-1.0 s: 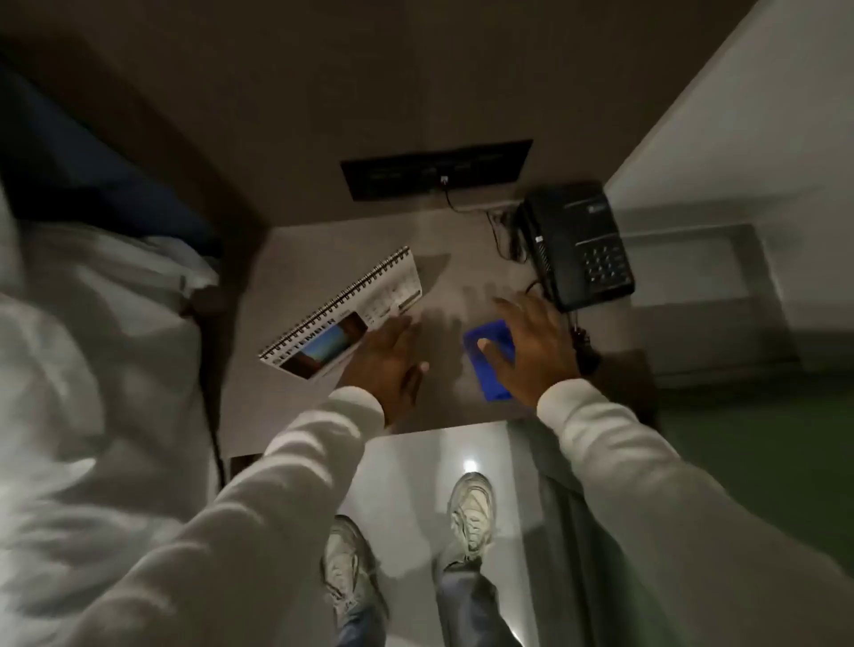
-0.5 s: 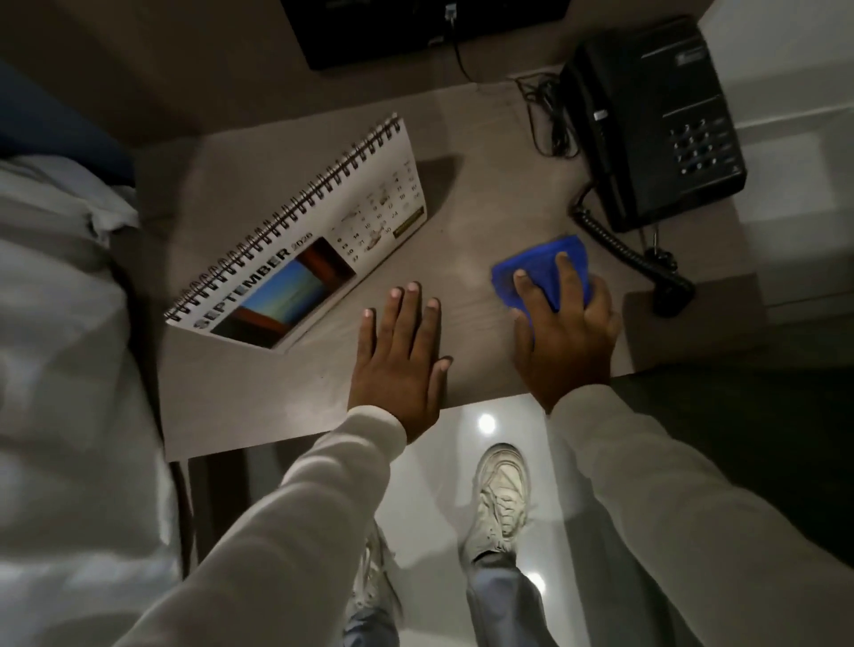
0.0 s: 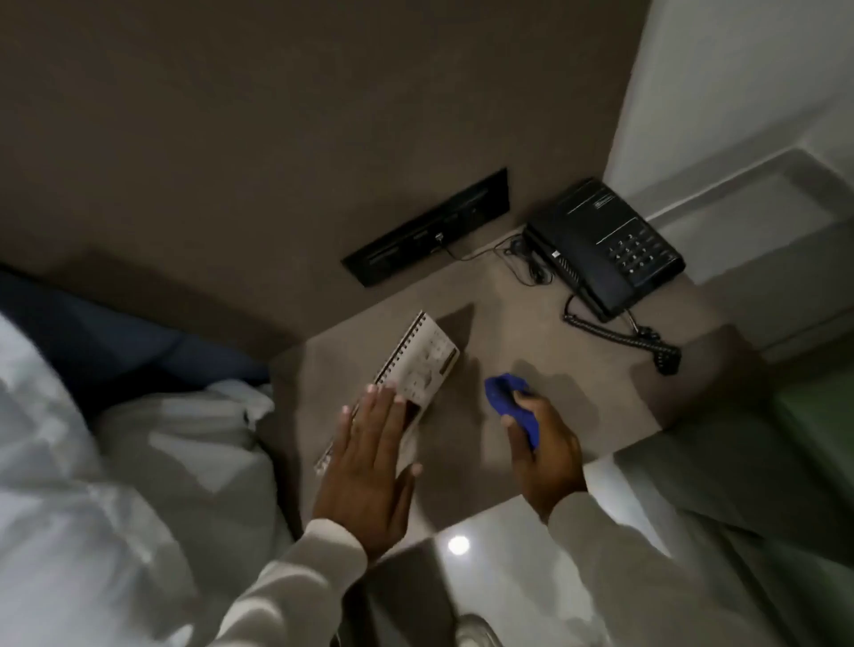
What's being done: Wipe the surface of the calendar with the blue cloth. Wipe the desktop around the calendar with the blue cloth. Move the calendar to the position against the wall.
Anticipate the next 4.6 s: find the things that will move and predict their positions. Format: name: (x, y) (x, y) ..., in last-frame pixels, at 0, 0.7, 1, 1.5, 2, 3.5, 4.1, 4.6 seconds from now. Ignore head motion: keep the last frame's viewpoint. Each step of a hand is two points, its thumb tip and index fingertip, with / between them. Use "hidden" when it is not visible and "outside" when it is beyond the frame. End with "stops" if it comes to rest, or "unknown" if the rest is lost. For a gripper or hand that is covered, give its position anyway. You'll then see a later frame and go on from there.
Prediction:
blue cloth: (514, 406) (425, 395) (425, 381) (424, 387) (427, 389) (536, 392) (559, 395) (534, 426)
spiral-bound desk calendar: (398, 387) (390, 402) (393, 400) (394, 407) (396, 411) (390, 422) (390, 422) (357, 434)
left hand: (421, 460)/(404, 397) (401, 425)/(395, 352) (405, 429)/(396, 352) (408, 432)/(400, 354) (408, 434)/(400, 355) (447, 444)/(426, 367) (511, 449)/(468, 409) (336, 480)/(330, 464)
right hand: (511, 419)/(512, 397) (402, 406)/(422, 371) (389, 394)/(419, 364) (390, 400)/(413, 365) (398, 399)/(417, 364) (541, 434)/(530, 388) (533, 431)/(548, 373) (419, 321)/(438, 287)

